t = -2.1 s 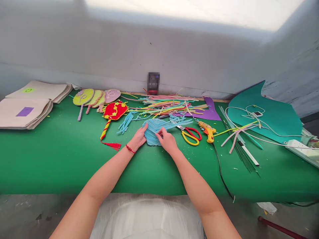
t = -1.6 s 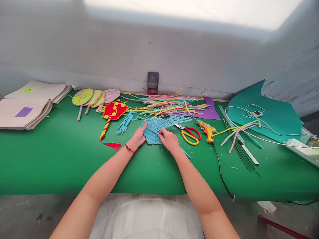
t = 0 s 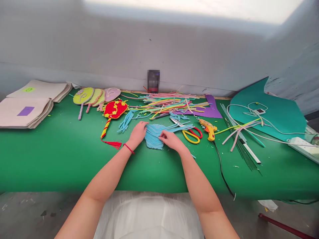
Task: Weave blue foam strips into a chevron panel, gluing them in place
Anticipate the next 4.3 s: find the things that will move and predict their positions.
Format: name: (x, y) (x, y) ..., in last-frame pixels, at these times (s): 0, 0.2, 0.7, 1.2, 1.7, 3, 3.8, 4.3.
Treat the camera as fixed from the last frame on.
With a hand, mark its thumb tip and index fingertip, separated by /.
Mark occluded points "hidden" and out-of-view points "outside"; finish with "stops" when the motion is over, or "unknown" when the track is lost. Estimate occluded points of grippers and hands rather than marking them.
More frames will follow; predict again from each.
left hand: (147, 129)/(152, 125) (143, 129)/(148, 128) (150, 137)/(156, 132) (160, 148)/(157, 135) (157, 148)/(153, 135) stops

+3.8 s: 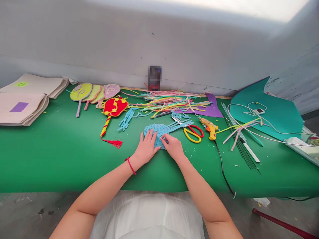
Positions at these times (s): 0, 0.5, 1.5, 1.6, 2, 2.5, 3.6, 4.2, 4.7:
long blue strip: (164, 140) (165, 140) (169, 140) (168, 140) (168, 140) (168, 141) (167, 139) (164, 133) (166, 133)

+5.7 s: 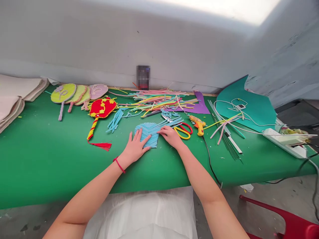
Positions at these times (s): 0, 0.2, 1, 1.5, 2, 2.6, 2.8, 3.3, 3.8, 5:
yellow hot glue gun: (198, 123) (198, 123) (199, 121) (201, 115) (198, 117) (198, 116) (198, 116) (198, 116) (201, 115) (170, 126)
right hand: (160, 132)/(156, 134) (170, 126)/(167, 125) (202, 124)/(203, 127) (203, 120)/(202, 122) (191, 119)/(200, 121) (192, 120)/(201, 121) (191, 120)/(201, 121) (191, 120)/(201, 121) (193, 119)/(204, 119) (166, 132)/(174, 128)

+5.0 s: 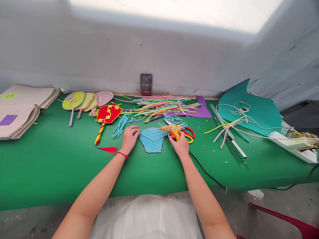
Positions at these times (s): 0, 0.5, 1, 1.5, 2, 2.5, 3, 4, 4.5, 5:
yellow hot glue gun: (173, 130) (174, 130) (173, 129) (173, 130) (178, 130) (170, 135) (170, 135) (176, 134) (178, 134) (179, 133)
long blue strip: (164, 135) (164, 135) (163, 135) (163, 136) (153, 125) (155, 125) stops
left hand: (139, 131)/(141, 132) (140, 132)/(141, 132) (143, 135)/(144, 135) (143, 135)/(143, 136) (136, 128)/(135, 128) (145, 136)/(146, 133) (149, 141)/(149, 138) stops
right hand: (170, 136)/(177, 133) (170, 136)/(178, 132) (169, 136)/(177, 132) (169, 136)/(177, 132) (174, 138)/(182, 133) (170, 143)/(175, 137) (171, 143)/(175, 138) (177, 142)/(181, 137) (179, 141)/(183, 136) (181, 140)/(184, 136)

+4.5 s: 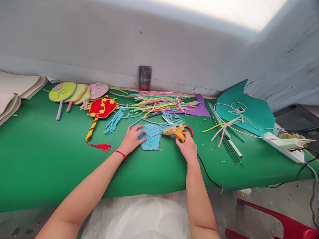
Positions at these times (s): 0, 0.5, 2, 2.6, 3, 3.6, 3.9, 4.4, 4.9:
yellow hot glue gun: (176, 131) (178, 131) (161, 132) (164, 134) (166, 135) (203, 136) stops
long blue strip: (153, 122) (153, 122) (153, 122) (153, 122) (153, 122) (153, 122) (153, 122) (154, 121) (160, 134)
left hand: (145, 139)/(146, 135) (145, 139)/(146, 134) (142, 136)/(141, 132) (142, 136)/(141, 132) (142, 136)/(141, 132) (139, 132)/(140, 127) (133, 129)/(136, 127) (131, 127)/(131, 128) (146, 137)/(145, 137)
right hand: (177, 139)/(181, 134) (179, 138)/(182, 134) (164, 139)/(166, 134) (169, 142)/(170, 137) (170, 143)/(172, 139) (199, 138)/(207, 138) (176, 128)/(173, 127) (170, 126)/(169, 125) (171, 123)/(166, 122)

